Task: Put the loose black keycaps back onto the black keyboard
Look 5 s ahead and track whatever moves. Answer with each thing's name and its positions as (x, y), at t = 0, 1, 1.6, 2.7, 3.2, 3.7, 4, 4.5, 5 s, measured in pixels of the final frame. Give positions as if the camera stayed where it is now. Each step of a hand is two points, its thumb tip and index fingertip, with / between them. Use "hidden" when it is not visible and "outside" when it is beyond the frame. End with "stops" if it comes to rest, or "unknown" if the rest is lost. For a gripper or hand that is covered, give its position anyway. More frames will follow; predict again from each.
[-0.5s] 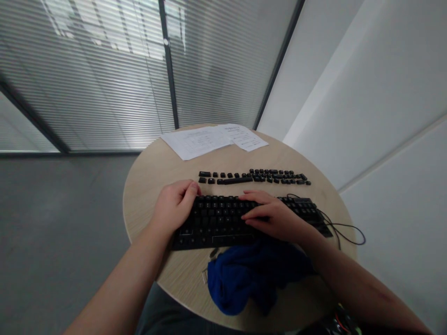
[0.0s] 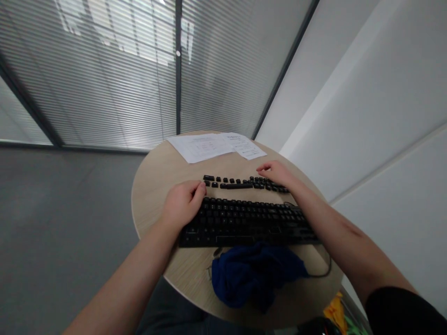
black keycap: (259, 173) (254, 173) (253, 218) (250, 221) (252, 222) (251, 224) hidden hidden hidden
left hand: (205, 185)/(203, 199) (206, 186)/(204, 200) (211, 190)/(209, 202) (211, 191)/(209, 203) (211, 191)/(209, 203) (216, 193)/(211, 206) (216, 192)/(210, 205) (213, 192)/(208, 206) (214, 195)/(206, 208)
right hand: (260, 173)/(258, 172) (255, 175)/(253, 173) (257, 218)/(251, 218) (253, 224)/(246, 221) (253, 225)/(255, 228) (254, 226)/(257, 231) (260, 215)/(255, 216) (265, 177)/(263, 177) (259, 177)/(258, 176)

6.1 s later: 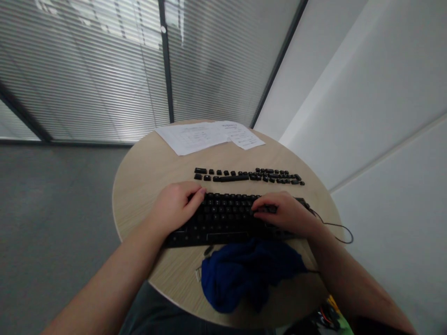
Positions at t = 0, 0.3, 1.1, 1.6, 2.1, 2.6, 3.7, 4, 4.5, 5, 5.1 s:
black keycap: (254, 209) (252, 214) (252, 216) (252, 218) (252, 220) hidden hidden hidden hidden hidden hidden
black keycap: (258, 169) (258, 169) (258, 169) (258, 169) (258, 169) (258, 169) (256, 165) (252, 163) (265, 202) (256, 213) (256, 213)
right hand: (257, 213)/(252, 211) (255, 217)/(250, 216) (255, 219)/(251, 221) (255, 219)/(251, 221) (253, 223)/(255, 225) (282, 185)/(277, 185) (258, 169)/(255, 166) (255, 165)/(252, 162) (267, 203)/(262, 203) (260, 219)/(255, 215) (259, 219)/(254, 215)

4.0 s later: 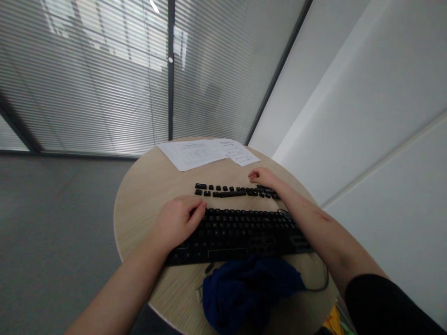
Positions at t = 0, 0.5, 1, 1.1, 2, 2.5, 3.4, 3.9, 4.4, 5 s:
black keycap: (250, 179) (264, 217) (255, 229) (254, 229) (256, 233) (256, 231) (257, 230) (258, 230) (257, 231) (259, 234)
right hand: (252, 181)/(250, 178) (266, 218)/(262, 218) (260, 234)/(255, 230) (259, 234)/(254, 231) (260, 234)/(256, 235) (262, 235)/(256, 232) (261, 234)/(255, 232) (263, 233)/(257, 231) (263, 234)/(257, 233) (262, 234)/(263, 237)

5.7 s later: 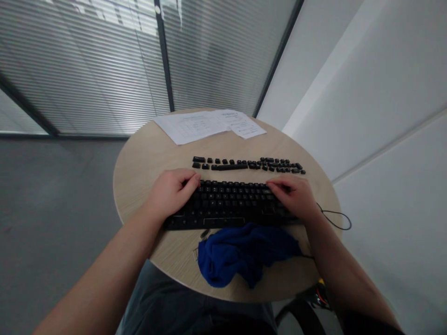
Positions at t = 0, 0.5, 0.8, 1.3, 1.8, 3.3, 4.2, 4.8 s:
black keycap: (263, 159) (263, 159) (263, 159) (263, 159) (263, 159) (263, 159) (260, 158) (256, 153)
small dark plastic piece: (205, 233) (205, 233) (208, 234) hidden hidden (211, 223) stops
left hand: (200, 178)/(196, 190) (207, 198)/(203, 202) (207, 235)/(207, 236) (196, 234)/(198, 240) (159, 238)/(173, 236) (181, 158)/(181, 161) (191, 164)/(191, 169) (193, 167)/(193, 171)
right hand: (269, 185)/(266, 187) (257, 223)/(243, 192) (256, 215)/(244, 194) (254, 215)/(243, 197) (255, 215)/(243, 197) (270, 179)/(261, 178) (263, 157)/(260, 157) (259, 153)/(256, 151)

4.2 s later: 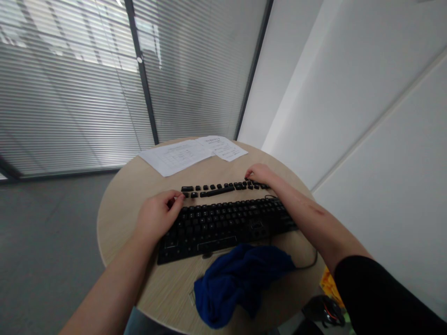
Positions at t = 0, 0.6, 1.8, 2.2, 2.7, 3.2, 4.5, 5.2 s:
black keycap: (247, 178) (243, 174) (250, 219) (251, 221) hidden hidden hidden hidden
black keycap: (252, 178) (252, 178) (252, 178) (252, 178) (252, 178) (252, 177) (259, 216) (274, 205)
right hand: (249, 177)/(246, 177) (245, 173)/(242, 172) (254, 220)/(249, 224) (253, 222)/(252, 224) (259, 173)/(257, 173) (257, 178)/(253, 177) (264, 217)/(257, 218) (278, 212)/(270, 200)

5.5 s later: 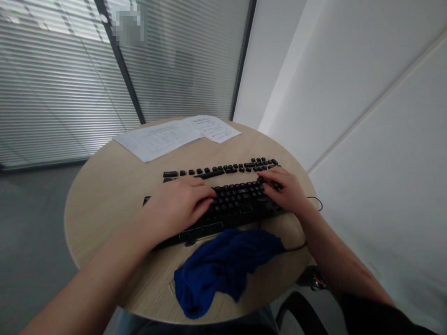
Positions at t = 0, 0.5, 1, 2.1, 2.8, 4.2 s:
black keycap: (261, 180) (270, 174) (272, 175) stops
left hand: (209, 201)/(213, 201) (245, 205)/(249, 209) (249, 202)/(250, 208) (245, 204)/(246, 209) (248, 200)/(245, 208) (253, 203)/(248, 206)

